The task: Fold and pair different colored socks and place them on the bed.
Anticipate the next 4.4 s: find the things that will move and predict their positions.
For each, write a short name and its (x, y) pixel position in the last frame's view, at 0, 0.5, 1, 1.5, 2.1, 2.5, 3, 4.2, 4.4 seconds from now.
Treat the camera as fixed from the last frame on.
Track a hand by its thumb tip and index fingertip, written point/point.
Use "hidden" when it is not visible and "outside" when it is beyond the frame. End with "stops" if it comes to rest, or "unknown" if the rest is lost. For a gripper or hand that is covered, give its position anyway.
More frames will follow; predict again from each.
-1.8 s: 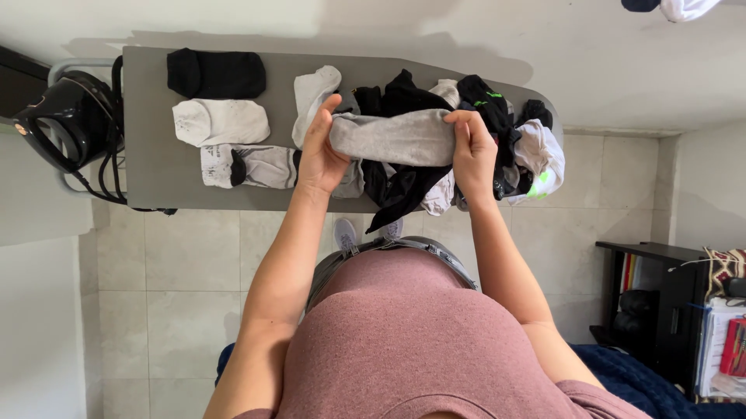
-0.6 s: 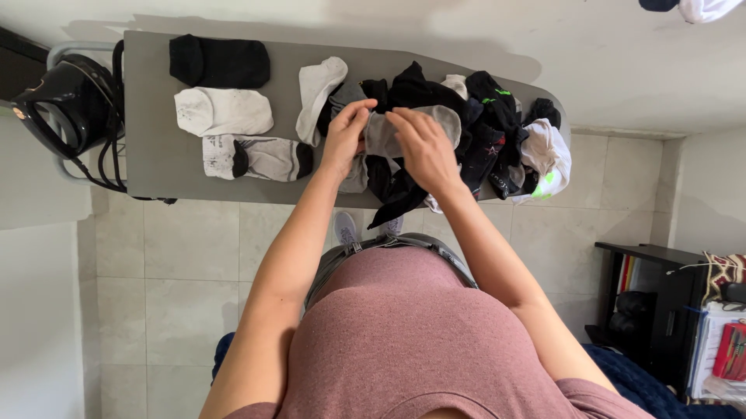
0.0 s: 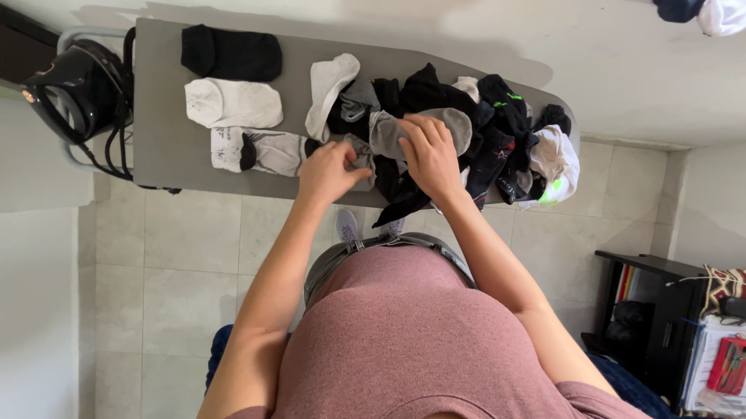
gray ankle sock: (420, 128) (386, 117) (386, 117) (386, 117) (386, 117) (386, 117) (386, 117) hidden hidden
gray ankle sock: (359, 162) (385, 143) (404, 145) (422, 128) (423, 127) (422, 121) (430, 123) (405, 139) (414, 141)
left hand: (367, 166)/(351, 158) (379, 171)/(367, 159) (367, 140)/(382, 139) (341, 124)/(350, 127) (362, 133)/(367, 115) (404, 150)/(404, 140) (397, 149)/(403, 130) (377, 112)/(396, 115) (395, 133)/(407, 114)
right hand: (402, 141)/(401, 124) (385, 144)/(398, 128) (450, 111)/(426, 113) (505, 93)/(484, 87) (468, 114)/(463, 83) (446, 127)/(437, 89) (451, 125)/(454, 93) (419, 138)/(426, 132) (434, 128)/(438, 124)

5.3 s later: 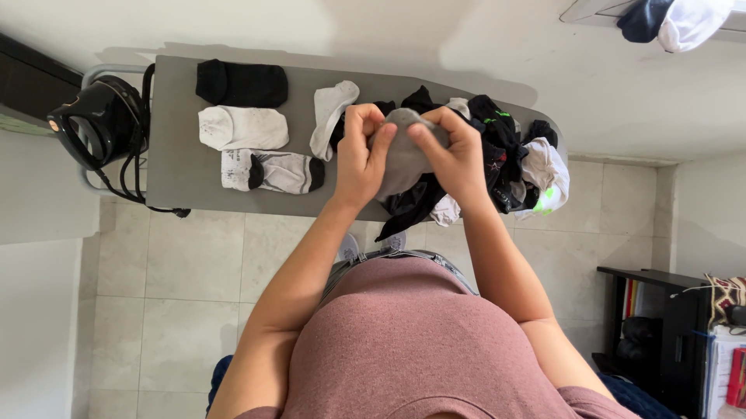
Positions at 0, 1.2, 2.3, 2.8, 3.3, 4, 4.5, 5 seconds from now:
gray ankle sock: (404, 154) (412, 139) (424, 143) (407, 150) (410, 148) (413, 162) stops
left hand: (393, 126)/(380, 122) (372, 126)/(379, 128) (388, 163)/(387, 148) (380, 156)/(362, 148) (384, 160)/(382, 148) (403, 166)/(400, 163) stops
right hand: (414, 128)/(418, 127) (462, 124)/(460, 117) (460, 130)/(469, 127) (441, 150)/(459, 139) (444, 149)/(462, 143) (437, 150)/(451, 136) (442, 157)/(442, 138) (426, 160)/(433, 136)

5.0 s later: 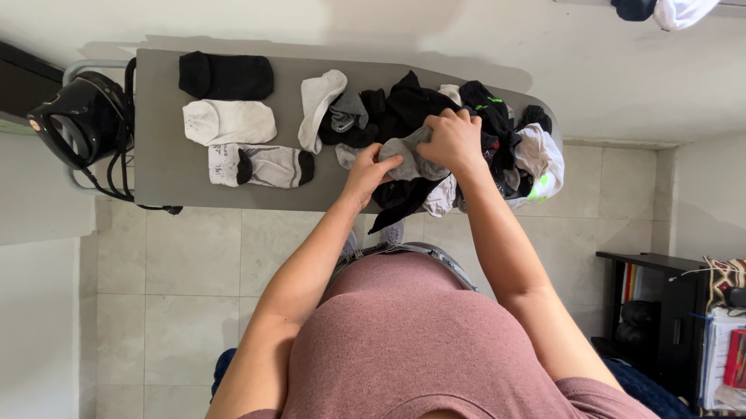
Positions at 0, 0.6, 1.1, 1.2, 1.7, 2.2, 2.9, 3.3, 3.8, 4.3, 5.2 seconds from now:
gray ankle sock: (409, 158) (396, 139) (400, 118) (401, 117) (388, 132) (384, 143) (398, 156) (415, 154) (474, 205) (580, 345) outside
gray ankle sock: (408, 155) (395, 137) (400, 118) (401, 117) (388, 132) (384, 143) (398, 156) (415, 154) (474, 205) (580, 345) outside
left hand: (399, 156)/(397, 153) (395, 150)/(387, 151) (355, 125)/(395, 120) (378, 132)/(398, 123) (372, 134)/(366, 127) (354, 134)/(362, 134) (377, 149)/(386, 149) (389, 162)/(394, 155) (475, 212)/(474, 189) (574, 345)/(574, 324) (623, 407)/(613, 398)
right hand: (422, 149)/(429, 124) (405, 117)/(417, 107) (390, 139)/(411, 109) (401, 130)/(413, 109) (401, 135)/(401, 120) (414, 131)/(396, 127) (411, 144)/(390, 147) (415, 156)/(412, 136) (474, 223)/(487, 206) (577, 340)/(568, 331) (593, 413)/(587, 399)

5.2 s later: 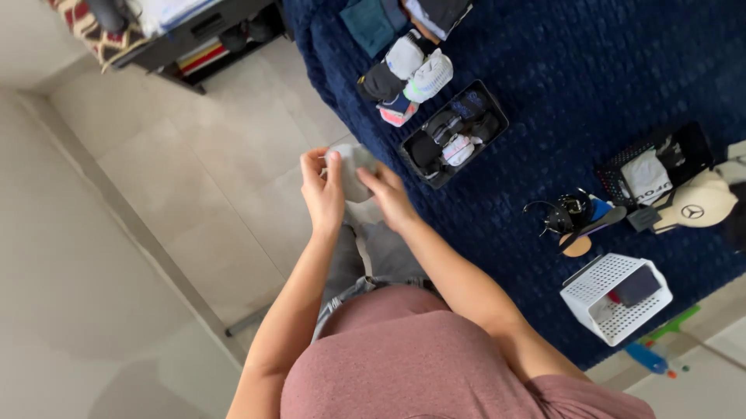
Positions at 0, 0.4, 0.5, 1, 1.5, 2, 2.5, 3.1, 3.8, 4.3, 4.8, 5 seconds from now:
gray ankle sock: (352, 170) (419, 105) (418, 102) (413, 109) (495, 92) (495, 92) hidden hidden hidden hidden hidden hidden
gray ankle sock: (352, 170) (419, 105) (418, 102) (413, 109) (495, 92) (495, 92) hidden hidden hidden hidden hidden hidden
left hand: (333, 153)/(329, 155) (359, 142)/(357, 139) (357, 142)/(356, 141) (340, 163)/(341, 163) (266, 186)/(268, 179) (163, 393)/(163, 384) outside outside outside outside outside outside
right hand: (366, 164)/(356, 158) (420, 111)/(422, 106) (421, 107)/(424, 103) (401, 121)/(421, 105) (317, 111)/(312, 97) (164, 379)/(153, 371) outside outside outside outside outside outside

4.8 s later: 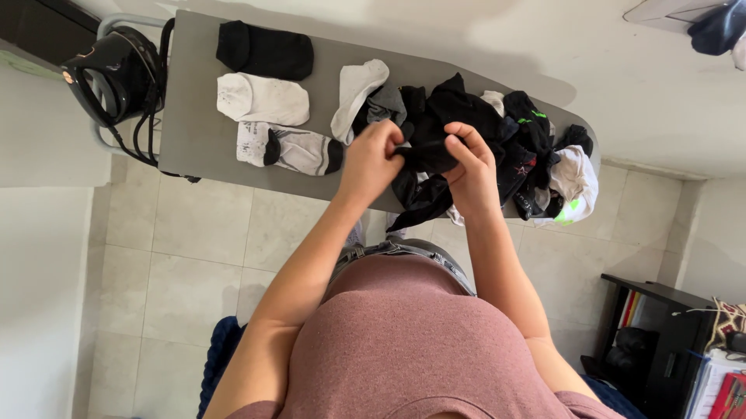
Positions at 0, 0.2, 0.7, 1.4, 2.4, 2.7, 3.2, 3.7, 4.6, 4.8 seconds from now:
plain black sock: (425, 156) (420, 145) (413, 155) (421, 150) (371, 182) (370, 193) stops
black sock with small logo: (455, 102) (455, 102) (455, 102) (455, 102) (455, 102) (457, 119) (447, 161) (442, 155) (421, 154) (418, 145)
left hand: (399, 156)/(397, 141) (396, 148)/(397, 136) (388, 158)/(398, 124) (387, 147)/(389, 111) (348, 172)/(343, 157) (360, 163)/(353, 138) (402, 146)/(415, 140) (417, 141)/(426, 144) (396, 154)/(405, 143) (404, 157)/(398, 141)
right hand: (440, 145)/(444, 128) (420, 158)/(431, 129) (431, 138)/(420, 114) (474, 133)/(464, 138) (441, 147)/(454, 136) (480, 135)/(496, 126) (480, 152)/(484, 147) (445, 153)/(461, 142) (436, 158)/(439, 132) (436, 155)/(437, 132)

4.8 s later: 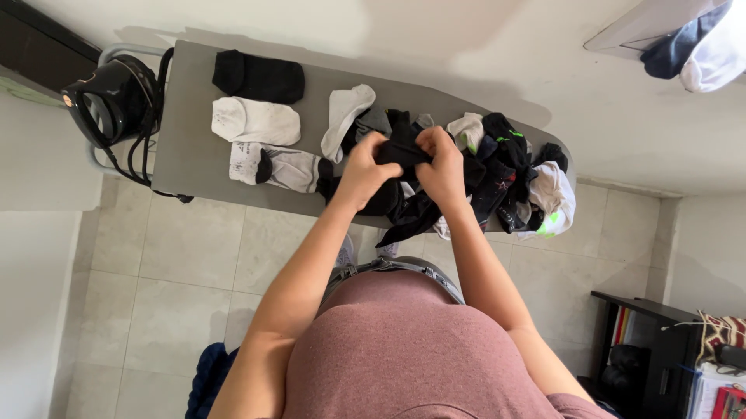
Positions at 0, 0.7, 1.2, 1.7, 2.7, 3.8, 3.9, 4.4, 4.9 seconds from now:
black sock with small logo: (403, 149) (418, 173) (409, 135) (404, 145) (275, 177) (204, 55) (209, 52) (223, 46) (218, 39)
black ankle sock: (259, 77) (259, 77) (259, 77) (259, 77) (259, 77) hidden hidden (240, 63) (237, 64)
left hand: (390, 161)/(385, 146) (394, 171)/(412, 111) (362, 134)/(354, 102) (360, 161)/(347, 134) (219, 157)/(239, 127) (190, 63)/(169, 20) (196, 57)/(180, 20) (205, 47)/(196, 16) (228, 54)/(211, 21)
right hand: (422, 160)/(421, 138) (409, 146)/(397, 135) (470, 119)/(462, 124) (460, 125)/(460, 123) (335, 183)/(338, 170) (252, 86)/(252, 48) (250, 79)/(250, 40) (265, 63)/(287, 50) (248, 50)/(255, 38)

